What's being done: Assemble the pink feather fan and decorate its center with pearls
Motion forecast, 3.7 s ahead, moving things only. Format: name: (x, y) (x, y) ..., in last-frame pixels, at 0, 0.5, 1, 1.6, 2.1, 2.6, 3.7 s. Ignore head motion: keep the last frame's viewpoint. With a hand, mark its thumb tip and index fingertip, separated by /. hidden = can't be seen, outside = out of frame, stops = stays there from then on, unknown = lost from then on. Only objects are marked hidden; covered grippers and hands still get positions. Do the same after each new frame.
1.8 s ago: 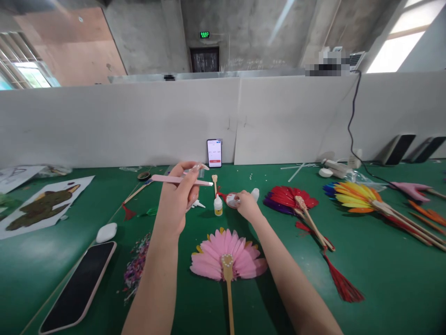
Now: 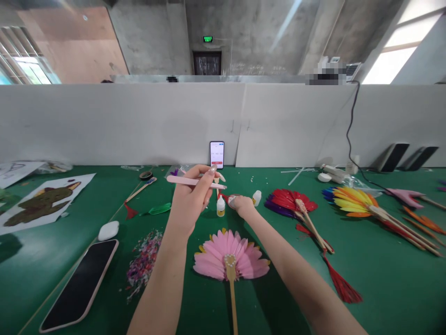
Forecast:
pink tweezers: (195, 182) (191, 183) (218, 210) (232, 228) (226, 210) (224, 203) (160, 215)
left hand: (216, 167)/(219, 179) (213, 167)/(215, 175) (247, 201)/(245, 207) (269, 228)/(257, 227) (245, 198)/(246, 225) (244, 187)/(244, 217) (183, 187)/(195, 209)
right hand: (230, 204)/(232, 200) (236, 182)/(237, 199) (261, 188)/(262, 219) (268, 196)/(278, 233) (273, 195)/(265, 234) (262, 196)/(265, 221) (186, 247)/(173, 256)

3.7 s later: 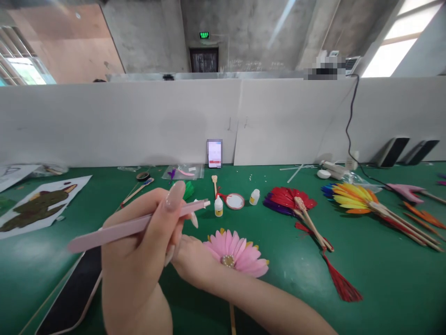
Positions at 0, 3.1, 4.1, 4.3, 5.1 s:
pink tweezers: (143, 224) (235, 191) (200, 207) (199, 220) (226, 251)
left hand: (169, 193)/(183, 215) (251, 186)/(248, 203) (215, 188)/(229, 214) (227, 200)/(238, 225) (267, 242)/(262, 233)

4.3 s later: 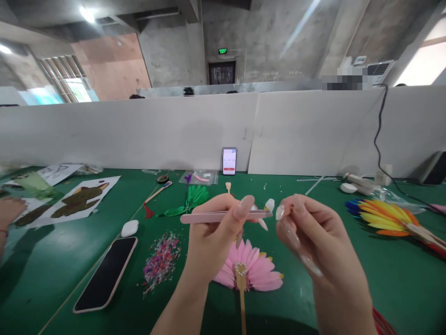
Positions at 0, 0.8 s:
pink tweezers: (223, 217) (244, 247)
left hand: (248, 202)/(256, 225) (282, 243)/(278, 235)
right hand: (290, 200)/(281, 218) (282, 208)/(288, 238)

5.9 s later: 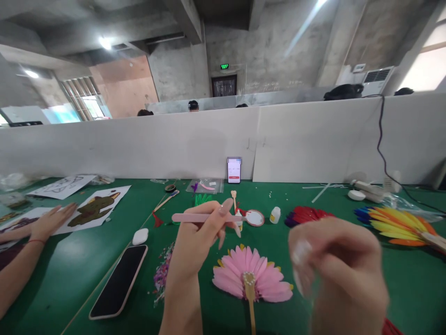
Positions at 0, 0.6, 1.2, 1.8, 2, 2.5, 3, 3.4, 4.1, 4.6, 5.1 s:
pink tweezers: (208, 218) (225, 216) (221, 243) (241, 257) (244, 263) (247, 271) (248, 275) (249, 277) (248, 272) (246, 270) (244, 267)
left hand: (230, 202)/(229, 229) (241, 200)/(244, 226) (252, 248)/(252, 237) (287, 266)/(266, 243) (287, 260)/(270, 244) (281, 259)/(272, 246) (273, 254)/(270, 248) (271, 255)/(270, 253) (267, 239)/(265, 247) (264, 236)/(265, 236) (260, 236)/(265, 241)
right hand: (292, 245)/(291, 243) (264, 221)/(259, 222) (279, 212)/(271, 234) (276, 219)/(276, 244) (276, 218)/(276, 243) (277, 220)/(283, 255) (276, 220)/(279, 256) (273, 224)/(274, 252) (269, 218)/(273, 242) (268, 211)/(269, 237) (270, 210)/(268, 238)

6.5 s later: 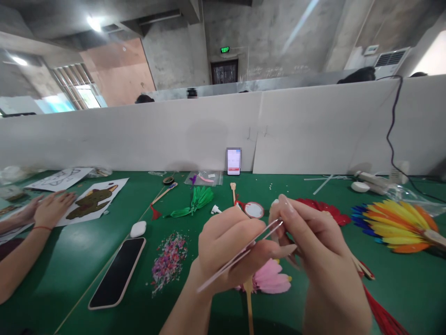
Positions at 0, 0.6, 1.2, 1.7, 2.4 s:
pink tweezers: (240, 255) (242, 256) (217, 247) (218, 213) (158, 195)
left hand: (282, 245)/(272, 240) (267, 229)/(269, 236) (243, 220)/(248, 230) (240, 193)/(244, 219) (173, 180)/(180, 201)
right hand: (282, 206)/(282, 241) (274, 209)/(275, 237) (290, 202)/(291, 240) (259, 203)/(251, 204) (213, 206)/(210, 212)

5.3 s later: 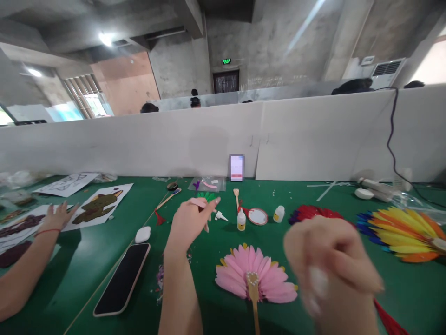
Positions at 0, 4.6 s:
pink tweezers: (200, 207) (234, 228)
right hand: (334, 264)/(314, 293) (257, 201)/(258, 218)

